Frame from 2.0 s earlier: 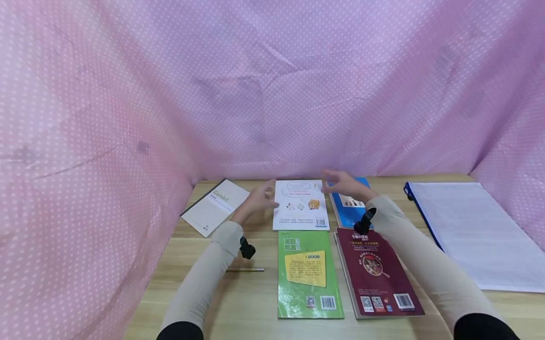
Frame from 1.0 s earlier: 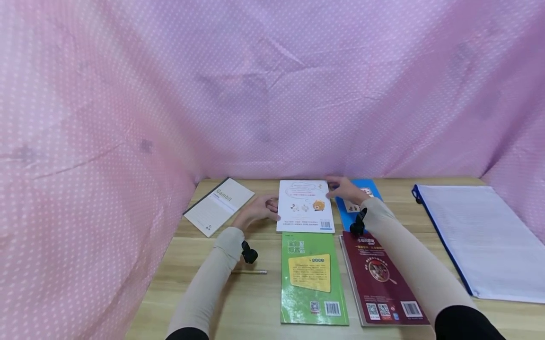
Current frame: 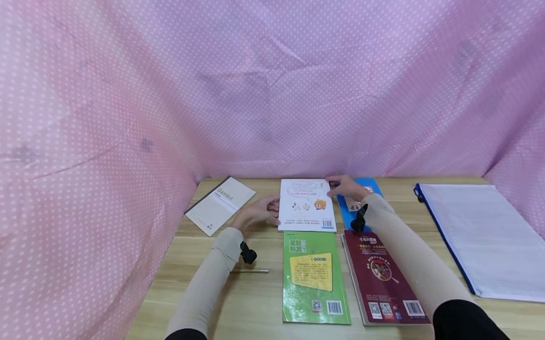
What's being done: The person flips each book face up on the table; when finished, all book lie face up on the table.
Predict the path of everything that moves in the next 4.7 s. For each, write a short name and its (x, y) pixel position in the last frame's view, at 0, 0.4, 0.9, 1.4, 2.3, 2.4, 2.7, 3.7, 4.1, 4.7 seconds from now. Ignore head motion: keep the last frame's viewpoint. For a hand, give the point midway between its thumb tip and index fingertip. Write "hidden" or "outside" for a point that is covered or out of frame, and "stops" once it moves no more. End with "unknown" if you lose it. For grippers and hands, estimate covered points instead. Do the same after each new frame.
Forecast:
white book with orange cartoon cat: (307, 204) (306, 204) (306, 204) (306, 203) (305, 201) (305, 200) (304, 200) (302, 198) (301, 197) (299, 195)
right hand: (326, 186) (325, 188) (326, 187) (326, 183) (327, 176) (327, 174) (325, 172) (322, 170) (321, 168) (316, 168)

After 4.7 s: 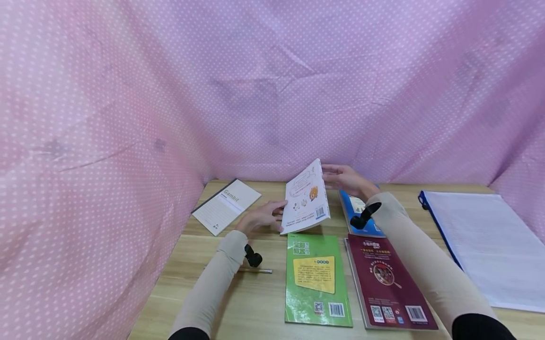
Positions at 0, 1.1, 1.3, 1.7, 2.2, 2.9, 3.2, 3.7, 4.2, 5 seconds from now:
white book with orange cartoon cat: (304, 197) (301, 195) (299, 194) (297, 194) (294, 193) (288, 192) (286, 191) (280, 192) (274, 192) (268, 195)
left hand: (283, 217) (284, 216) (285, 214) (289, 206) (290, 185) (288, 179) (287, 182) (277, 181) (264, 183) (249, 189)
right hand: (321, 171) (312, 173) (310, 173) (306, 173) (297, 176) (290, 177) (288, 177) (283, 181) (281, 188) (282, 197)

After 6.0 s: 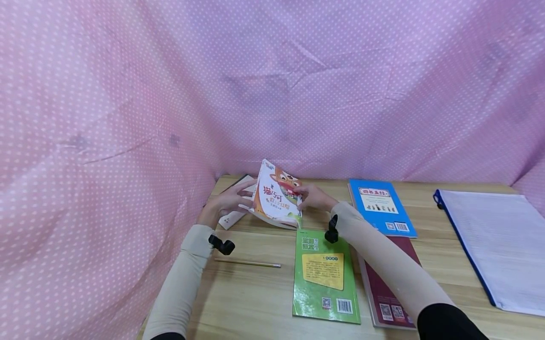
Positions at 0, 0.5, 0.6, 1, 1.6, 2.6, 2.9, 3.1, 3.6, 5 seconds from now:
white book with orange cartoon cat: (278, 194) (282, 195) (283, 195) (290, 197) (297, 199) (313, 202) stops
left hand: (253, 193) (256, 196) (257, 196) (261, 199) (270, 202) (284, 208) stops
right hand: (293, 199) (297, 200) (298, 199) (304, 200) (314, 200) (329, 202) stops

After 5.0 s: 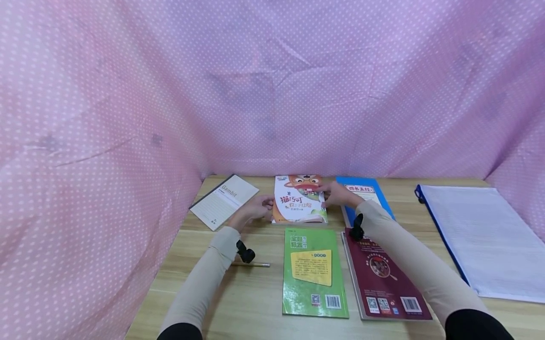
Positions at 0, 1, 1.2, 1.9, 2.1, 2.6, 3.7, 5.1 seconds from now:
left hand: (272, 209) (292, 193) (311, 194) (344, 204) stops
right hand: (317, 199) (333, 184) (342, 182) (371, 189) (373, 195) (374, 196) (376, 194) (379, 196)

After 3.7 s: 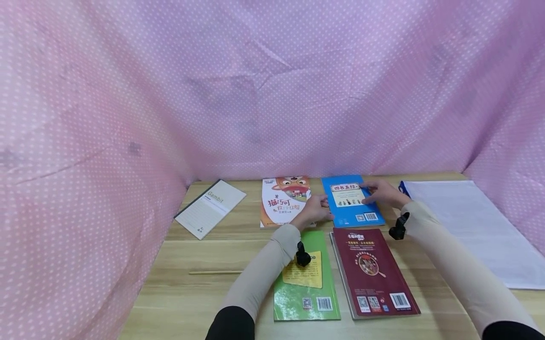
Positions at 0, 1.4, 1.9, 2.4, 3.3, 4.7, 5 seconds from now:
blue illustrated book: (351, 201) (351, 200) (350, 197) (351, 195) (346, 190) (329, 188) (324, 188)
left hand: (332, 206) (331, 206) (331, 206) (331, 206) (334, 204) (325, 178) (319, 177)
right hand: (362, 193) (364, 195) (366, 190) (368, 182) (358, 171) (330, 180) (325, 184)

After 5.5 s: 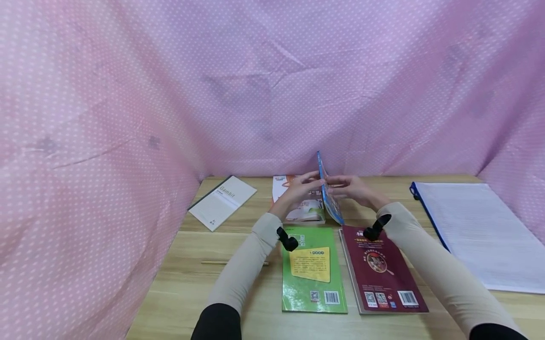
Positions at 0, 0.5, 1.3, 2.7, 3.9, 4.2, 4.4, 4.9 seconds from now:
blue illustrated book: (330, 191) (327, 192) (331, 193) (346, 197) stops
left hand: (322, 177) (315, 179) (315, 188) (325, 198) (328, 201) stops
right hand: (327, 187) (324, 191) (335, 197) (355, 200) stops

